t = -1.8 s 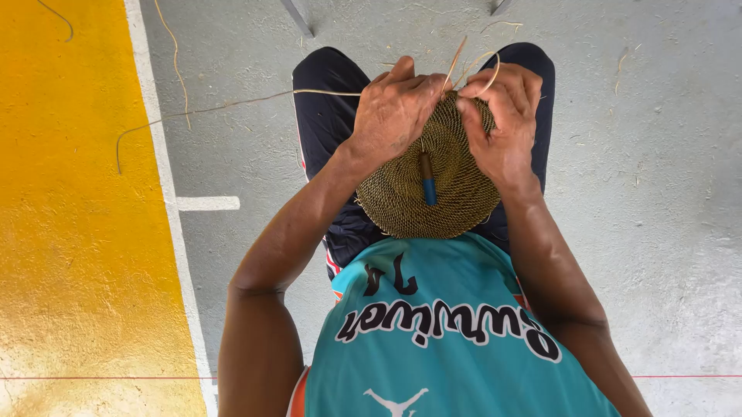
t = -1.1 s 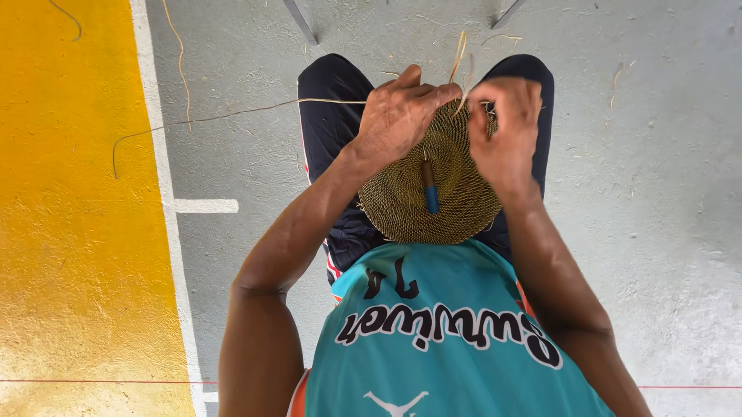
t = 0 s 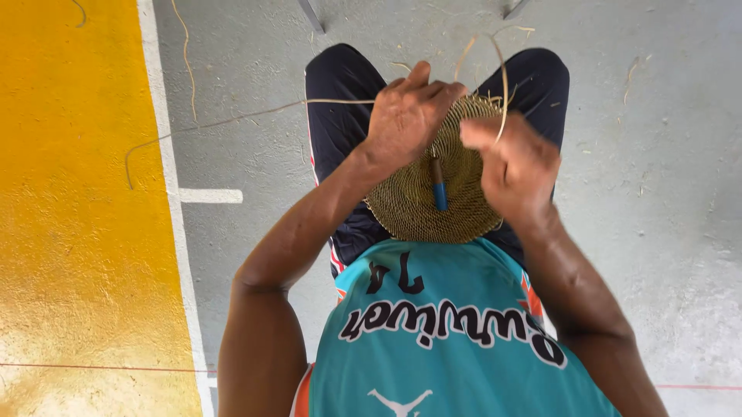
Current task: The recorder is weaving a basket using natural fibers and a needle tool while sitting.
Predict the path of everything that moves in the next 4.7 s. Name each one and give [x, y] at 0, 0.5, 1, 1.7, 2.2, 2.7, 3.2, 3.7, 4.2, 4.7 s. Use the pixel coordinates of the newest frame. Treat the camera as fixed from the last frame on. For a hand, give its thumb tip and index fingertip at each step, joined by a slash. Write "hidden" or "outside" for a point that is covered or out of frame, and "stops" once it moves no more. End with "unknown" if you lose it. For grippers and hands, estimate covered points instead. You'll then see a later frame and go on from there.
thin pale weaving fiber: [503, 75] [444, 28] [495, 26] [480, 158] [495, 149] [500, 140] [499, 59] [481, 113] [484, 52] [498, 69]
long core fiber strand: [243, 116] [242, 118] [242, 117] [244, 62] [249, 70] [248, 75] [251, 79] [244, 81] [241, 91] [246, 91]
left hand: [449, 98]/[456, 85] [443, 103]/[461, 94] [443, 99]/[458, 83] [453, 115]/[472, 97] [454, 114]/[469, 93] [460, 115]/[467, 96] [465, 103]/[458, 95] [450, 110]/[480, 84] [455, 104]/[470, 89] [452, 105]/[468, 87]
right hand: [484, 131]/[472, 129] [490, 50]/[498, 34] [474, 111]/[469, 110] [477, 77]/[474, 71] [481, 90]/[488, 85] [480, 100]/[478, 96] [471, 126]/[489, 108] [483, 78]/[490, 77] [468, 110]/[472, 106] [518, 110]/[525, 95]

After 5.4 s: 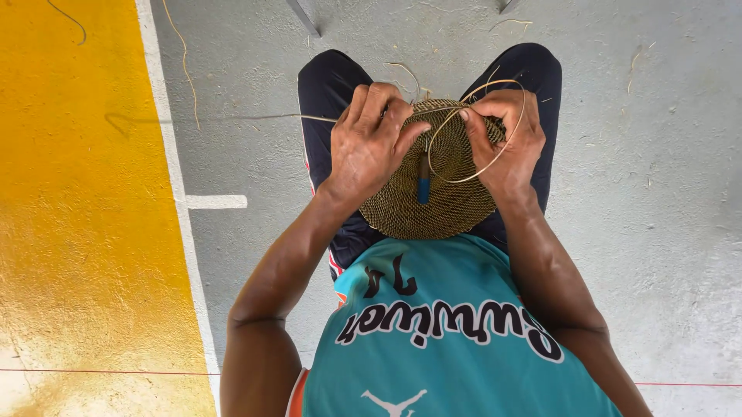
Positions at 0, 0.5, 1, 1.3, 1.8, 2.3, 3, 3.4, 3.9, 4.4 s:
thin pale weaving fiber: [501, 153] [515, 132] [477, 117] [484, 102] [492, 85] [496, 37] [452, 47] [456, 50] [471, 35] [493, 50]
long core fiber strand: [226, 118] [229, 161] [231, 115] [222, 156] [241, 148] [232, 106] [238, 115] [235, 114] [238, 111] [242, 114]
left hand: [430, 129]/[403, 115] [443, 112]/[417, 98] [440, 110]/[411, 92] [423, 110]/[411, 97] [431, 105]/[438, 90] [431, 100]/[434, 94] [437, 112]/[465, 94] [439, 115]/[465, 98] [434, 118]/[467, 98] [438, 114]/[471, 96]
right hand: [464, 109]/[477, 112] [464, 111]/[479, 113] [456, 108]/[472, 109] [457, 103]/[471, 107] [446, 122]/[462, 100] [471, 82]/[468, 86] [472, 49]/[464, 76] [469, 48]/[468, 58] [458, 66]/[450, 68] [467, 92]/[468, 91]

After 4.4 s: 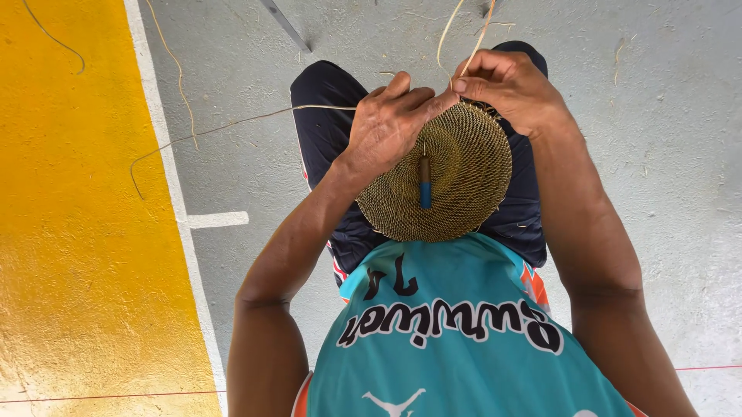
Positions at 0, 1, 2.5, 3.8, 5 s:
thin pale weaving fiber: [479, 41] [447, 29] [481, 111] [456, 72] [435, 40]
long core fiber strand: [235, 122] [224, 132] [235, 133] [238, 132] [235, 138]
left hand: [428, 109]/[459, 88] [420, 91]/[443, 76] [434, 97]/[436, 77] [440, 97]/[435, 87] [428, 96]/[444, 79]
right hand: [456, 85]/[457, 83] [459, 165]/[449, 165] [449, 68]/[451, 66] [432, 131]/[431, 120] [441, 104]/[438, 97]

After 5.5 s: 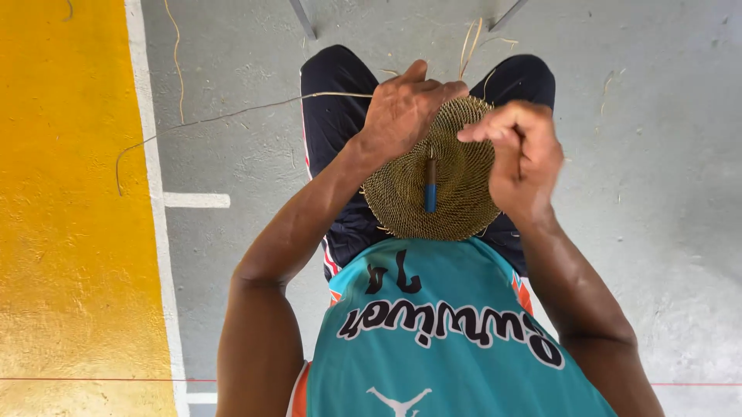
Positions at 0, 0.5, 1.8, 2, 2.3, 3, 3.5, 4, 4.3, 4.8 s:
round woven basket: [434, 169] [436, 163] [447, 181] [441, 182] [441, 181] [446, 180] [444, 180] [441, 180] [437, 179] [431, 177]
thin pale weaving fiber: [473, 41] [509, 196] [456, 206] [460, 209] [464, 210] [515, 193] [522, 163] [515, 134] [512, 122] [510, 112]
long core fiber strand: [235, 112] [238, 100] [243, 165] [239, 138] [238, 124] [260, 144] [254, 135] [252, 132] [252, 127] [244, 105]
left hand: [442, 101]/[460, 87] [436, 93]/[450, 81] [445, 132]/[434, 127] [446, 127]/[431, 119] [443, 127]/[436, 117] [444, 122]/[443, 116] [444, 121]/[441, 116] [441, 117]/[443, 109] [445, 116]/[440, 110] [436, 118]/[444, 107]
right hand: [517, 127]/[506, 128] [708, 106]/[672, 88] [477, 130]/[497, 132] [475, 129]/[495, 132] [474, 127]/[494, 127] [503, 101]/[507, 101] [479, 110]/[478, 109] [479, 123]/[478, 115] [476, 121]/[480, 117] [473, 119]/[478, 118]

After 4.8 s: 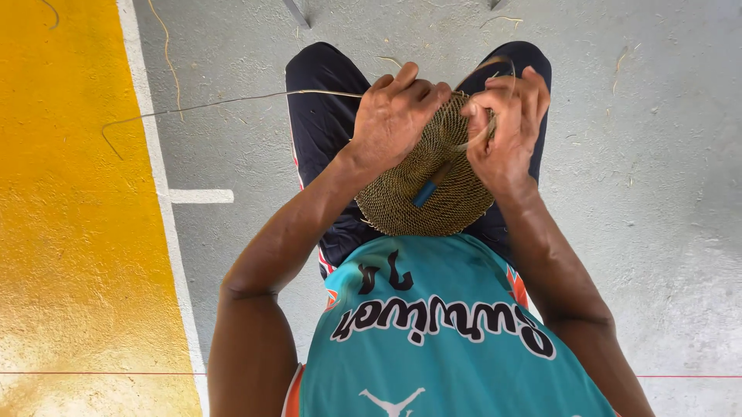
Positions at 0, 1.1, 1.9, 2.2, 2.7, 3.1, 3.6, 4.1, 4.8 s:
thin pale weaving fiber: [506, 93] [482, 26] [452, 22] [455, 16] [571, 111] [481, 151] [510, 154] [498, 150] [515, 117]
long core fiber strand: [226, 101] [205, 109] [206, 138] [205, 127] [223, 131] [202, 65] [223, 96] [229, 85] [251, 75]
left hand: [429, 102]/[436, 90] [427, 98]/[452, 86] [424, 92]/[444, 74] [424, 95]/[439, 76] [420, 80]/[432, 59] [436, 99]/[440, 90] [433, 101]/[437, 95] [440, 103]/[439, 95] [447, 107]/[439, 99]
right hand: [467, 102]/[472, 101] [458, 60]/[461, 60] [497, 91]/[505, 85] [448, 110]/[444, 90] outside/[676, 84] [507, 72]/[508, 68] [483, 76]/[487, 71] [468, 95]/[462, 92] [477, 126]/[486, 110]

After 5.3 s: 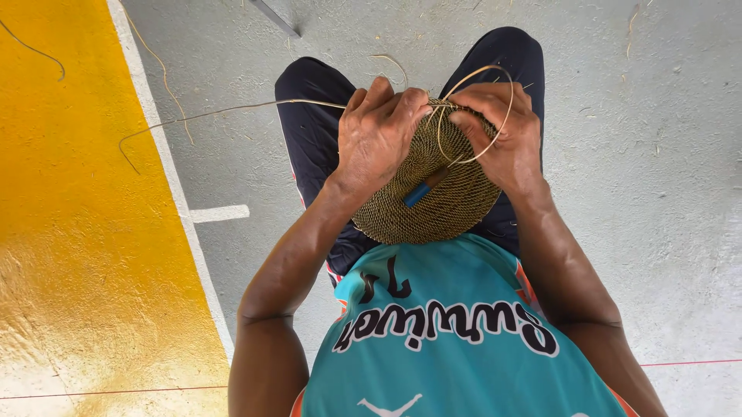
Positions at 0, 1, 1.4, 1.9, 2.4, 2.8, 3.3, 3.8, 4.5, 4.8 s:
round woven basket: [427, 171] [417, 169] [421, 170] [415, 172] [420, 167] [415, 176] [416, 174] [414, 171] [409, 181] [413, 176]
thin pale weaving fiber: [508, 110] [480, 26] [451, 24] [427, 30] [453, 99] [471, 148] [480, 153] [487, 121] [479, 117] [487, 116]
long core fiber strand: [226, 109] [206, 131] [185, 128] [210, 130] [196, 128] [179, 87] [200, 114] [184, 99] [200, 198] [173, 260]
left hand: [431, 108]/[418, 100] [423, 100]/[427, 86] [419, 104]/[442, 85] [423, 100]/[434, 81] [415, 92]/[432, 77] [418, 99]/[427, 80] [420, 99]/[427, 82] [425, 94]/[420, 86] [417, 119]/[371, 101] [422, 126]/[380, 107]
right hand: [453, 112]/[458, 99] [446, 87]/[452, 87] [443, 73]/[448, 72] [437, 105]/[433, 104] unknown

